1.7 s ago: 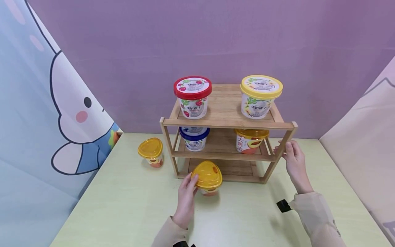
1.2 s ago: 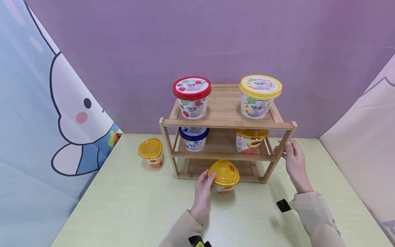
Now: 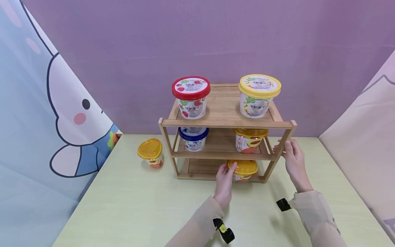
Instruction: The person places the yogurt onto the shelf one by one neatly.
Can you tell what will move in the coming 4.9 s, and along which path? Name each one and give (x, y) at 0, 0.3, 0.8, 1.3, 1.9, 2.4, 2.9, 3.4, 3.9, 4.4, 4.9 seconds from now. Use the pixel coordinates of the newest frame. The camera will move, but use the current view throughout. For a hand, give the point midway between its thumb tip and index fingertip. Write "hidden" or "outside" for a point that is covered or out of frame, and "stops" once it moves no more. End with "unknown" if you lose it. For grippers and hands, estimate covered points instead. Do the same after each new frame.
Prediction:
left hand: (232, 162) (231, 159) (234, 157) (234, 156) (233, 156) (231, 166) (223, 174) (197, 174) (169, 170) (153, 162) (149, 157)

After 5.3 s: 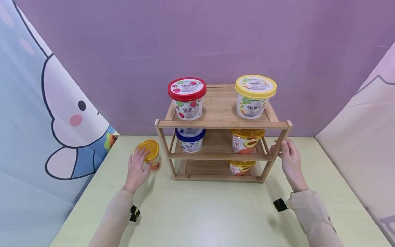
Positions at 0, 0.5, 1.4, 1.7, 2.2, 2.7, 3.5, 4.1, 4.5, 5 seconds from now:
peach yogurt cup with orange lid: (149, 154) (149, 154) (149, 155) (150, 155) (149, 155) (149, 155) (150, 154) (148, 154) (145, 155) (142, 161)
left hand: (149, 157) (151, 156) (155, 152) (151, 153) (144, 154) (145, 153) (147, 153) (144, 153) (141, 156) (136, 163)

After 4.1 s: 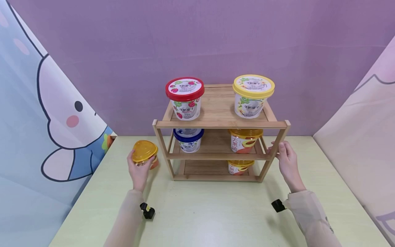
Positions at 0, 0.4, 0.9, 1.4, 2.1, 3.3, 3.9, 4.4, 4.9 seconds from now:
peach yogurt cup with orange lid: (146, 154) (143, 156) (140, 162) (144, 168) (174, 178) (191, 173) (192, 170) stops
left hand: (142, 154) (139, 156) (134, 164) (139, 172) (170, 183) (188, 171) (189, 164) (189, 159) (190, 158)

